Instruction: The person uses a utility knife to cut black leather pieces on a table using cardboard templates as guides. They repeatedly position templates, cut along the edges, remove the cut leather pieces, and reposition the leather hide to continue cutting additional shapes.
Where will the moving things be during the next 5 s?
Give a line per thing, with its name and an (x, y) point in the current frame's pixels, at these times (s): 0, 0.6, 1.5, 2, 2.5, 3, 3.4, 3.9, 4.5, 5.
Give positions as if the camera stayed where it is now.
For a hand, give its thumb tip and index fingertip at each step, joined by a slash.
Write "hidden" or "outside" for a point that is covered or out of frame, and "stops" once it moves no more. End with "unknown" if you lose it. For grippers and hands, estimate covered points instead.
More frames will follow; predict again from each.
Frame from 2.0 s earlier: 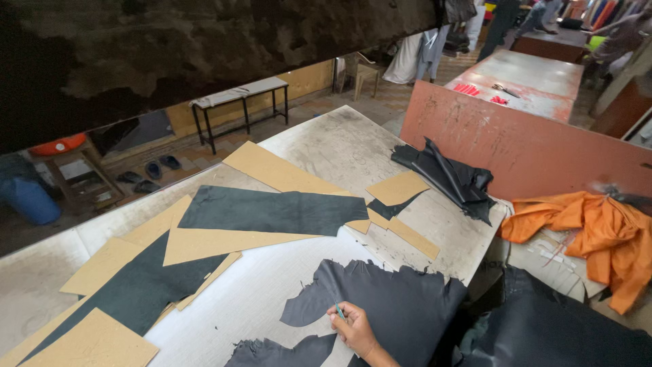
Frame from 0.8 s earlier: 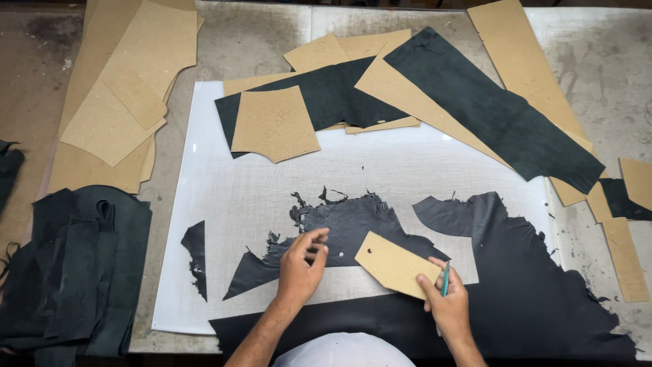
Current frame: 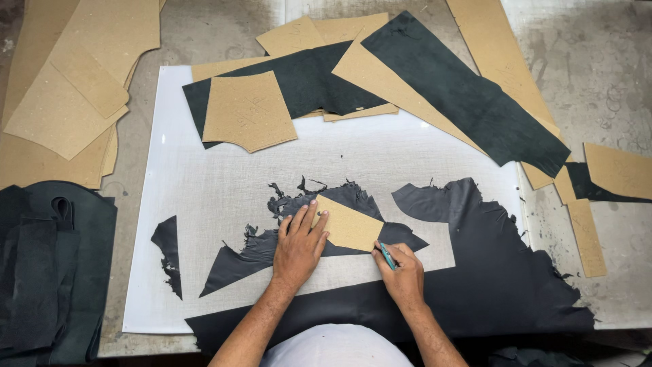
teal utility knife: (387, 256) (323, 210) (343, 199) (393, 233) (372, 273) (382, 280) (391, 286) (397, 261) (400, 235) (387, 235)
small cardboard template with hole: (348, 224) (356, 231) (345, 224) (349, 223) (346, 225) (368, 237) (356, 236) (359, 235) (352, 327) (202, 164)
ragged black leather scrap: (316, 229) (316, 229) (316, 229) (316, 229) (316, 229) (316, 229) (316, 229) (316, 229) (301, 235) (310, 232)
left hand: (329, 236)/(325, 214) (363, 248)/(356, 226) (362, 248)/(355, 228) (359, 250)/(356, 232) (353, 249)/(375, 228) (354, 224)/(374, 228) (364, 231)/(365, 229) (359, 229)/(371, 232) (330, 317)/(330, 315) (210, 179)/(203, 150)
right hand: (375, 254)/(377, 246) (334, 212)/(324, 205) (341, 203)/(337, 196) (391, 236)/(393, 224) (369, 267)/(375, 258) (317, 242)/(318, 232) (347, 256)/(341, 246) (356, 256)/(346, 246) (374, 238)/(398, 216) (360, 234)/(361, 226)

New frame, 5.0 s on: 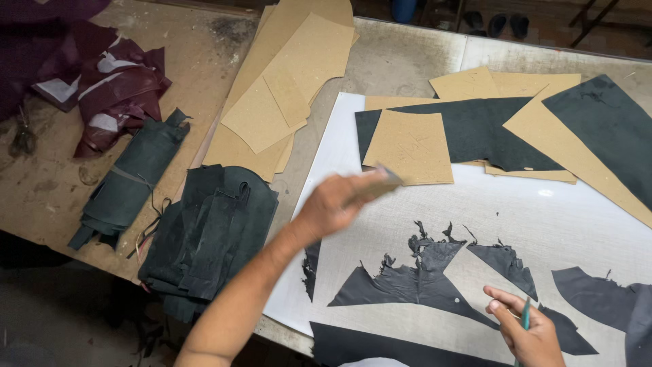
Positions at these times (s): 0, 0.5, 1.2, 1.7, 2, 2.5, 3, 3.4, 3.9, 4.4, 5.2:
teal utility knife: (526, 314) (510, 277) outside outside outside outside outside outside hidden hidden outside
small cardboard template with hole: (373, 188) (288, 119) stops
large black leather hide: (601, 326) (601, 326) (601, 326) (601, 326) outside outside outside (432, 305) (462, 318) outside (421, 224)
ragged black leather scrap: (428, 277) (458, 274) outside hidden hidden hidden hidden hidden hidden hidden hidden
small tapered black leather piece: (385, 175) (287, 123) stops
left hand: (371, 202)/(382, 176) (308, 232)/(287, 230) outside/(464, 357) outside/(499, 363) (498, 352)/(472, 321) outside (558, 177)/(579, 176) (229, 262)/(204, 257) (410, 228)/(391, 200) (327, 246)/(334, 242) (281, 244)/(252, 224)
right hand: (491, 301)/(489, 291) (482, 268)/(490, 266) outside outside outside outside outside outside outside outside outside

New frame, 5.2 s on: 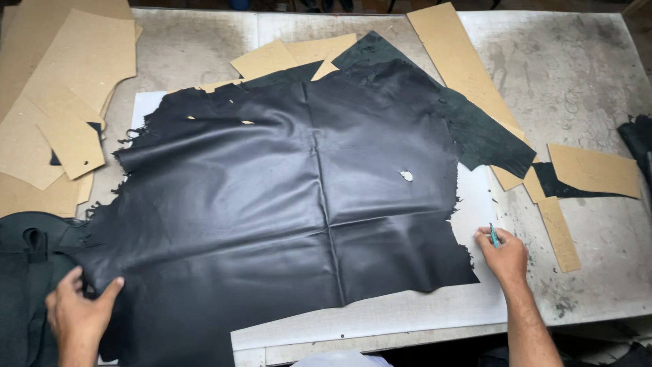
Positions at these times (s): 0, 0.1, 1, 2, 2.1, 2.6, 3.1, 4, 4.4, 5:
teal utility knife: (494, 236) (504, 250) (523, 267) stops
large black leather hide: (290, 199) (293, 200) (295, 212) (313, 227) (314, 221) (312, 232) (302, 201) stops
long cardboard template with tab: (219, 86) (219, 86) (219, 86) (219, 86) (219, 86) (219, 86) (219, 86) (237, 79) (222, 34) (169, 94)
left hand: (125, 277)/(77, 270) (129, 296)/(87, 304) (102, 296)/(71, 295) (289, 269)/(258, 243) (223, 279)/(181, 261) (197, 290)/(158, 274) (178, 221)/(160, 206) (246, 81)/(244, 73) outside/(187, 1) (62, 95)/(69, 95)
right hand: (477, 236)/(482, 234) (492, 247)/(500, 243) (459, 263)/(466, 254) (465, 263)/(466, 258) (464, 262)/(465, 257) (467, 264)/(466, 259) (417, 263)/(420, 251) (411, 269)/(414, 259) stops

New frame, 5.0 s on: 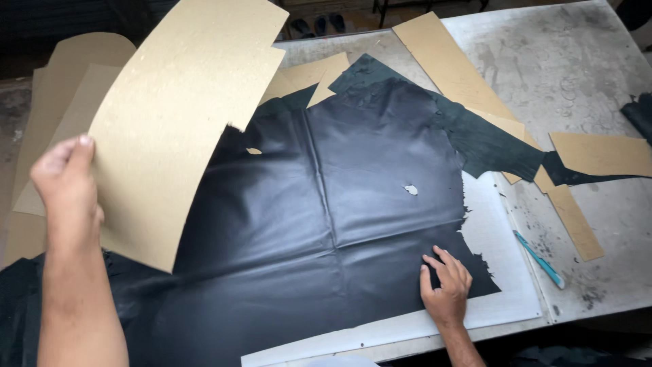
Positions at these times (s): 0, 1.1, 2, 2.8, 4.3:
long cardboard template with tab: (178, 127) (352, 289) (358, 273) (327, 290) (341, 281)
left hand: (86, 139)/(92, 139) (272, 363)/(239, 336) (261, 344)/(237, 318) (254, 354)/(223, 327) (253, 353)/(226, 328)
right hand: (426, 270)/(427, 260) (462, 269)/(469, 245) (455, 272)/(468, 239) outside/(427, 363) (461, 302)/(465, 263)

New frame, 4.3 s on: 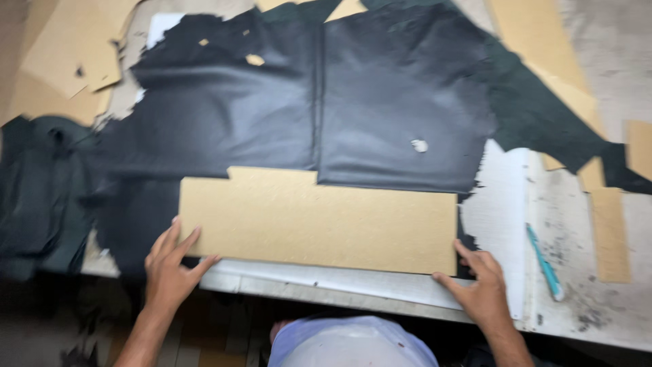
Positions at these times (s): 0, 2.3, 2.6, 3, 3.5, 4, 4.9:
teal utility knife: (544, 262) (534, 248) (538, 249) (405, 176) (174, 189) (185, 128) (264, 128)
long cardboard template with tab: (318, 222) (329, 212) (329, 212) (316, 212) (340, 199) (327, 202) (335, 215)
right hand: (436, 279)/(455, 242) (515, 251)/(528, 238) (529, 253)/(542, 239) (406, 161)/(407, 145) (200, 228)/(193, 231) (224, 167)/(200, 176) (268, 167)/(260, 172)

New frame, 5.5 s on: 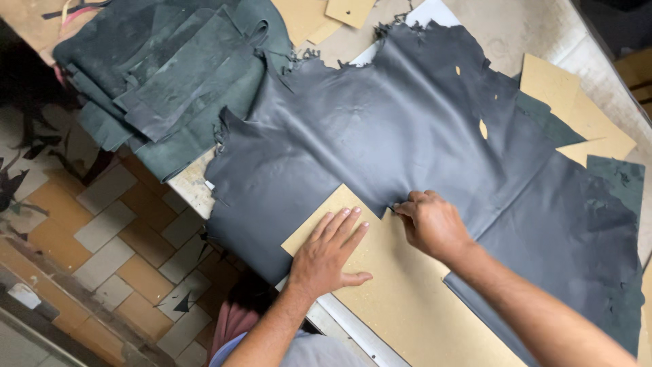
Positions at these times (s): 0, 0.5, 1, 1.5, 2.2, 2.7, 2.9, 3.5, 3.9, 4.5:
teal utility knife: (395, 207) (446, 273) (442, 284) (425, 290) (474, 344) outside outside outside outside (292, 240)
long cardboard template with tab: (392, 291) (387, 289) (381, 289) (376, 295) (367, 286) (357, 273) (348, 264) (352, 267) (381, 279) (407, 296)
left hand: (370, 277)/(365, 222) (364, 274)/(360, 221) (391, 312)/(425, 262) (386, 312)/(425, 264) (384, 314)/(425, 263) outside/(478, 327) outside/(498, 352) outside/(499, 354) (367, 302)/(394, 281) (311, 225)/(355, 228)
right hand: (409, 215)/(399, 208) (457, 287)/(452, 272) (439, 286)/(446, 277) (424, 285)/(430, 279) (493, 351)/(489, 333) outside (504, 366)/(510, 360) outside outside (289, 269)/(286, 241)

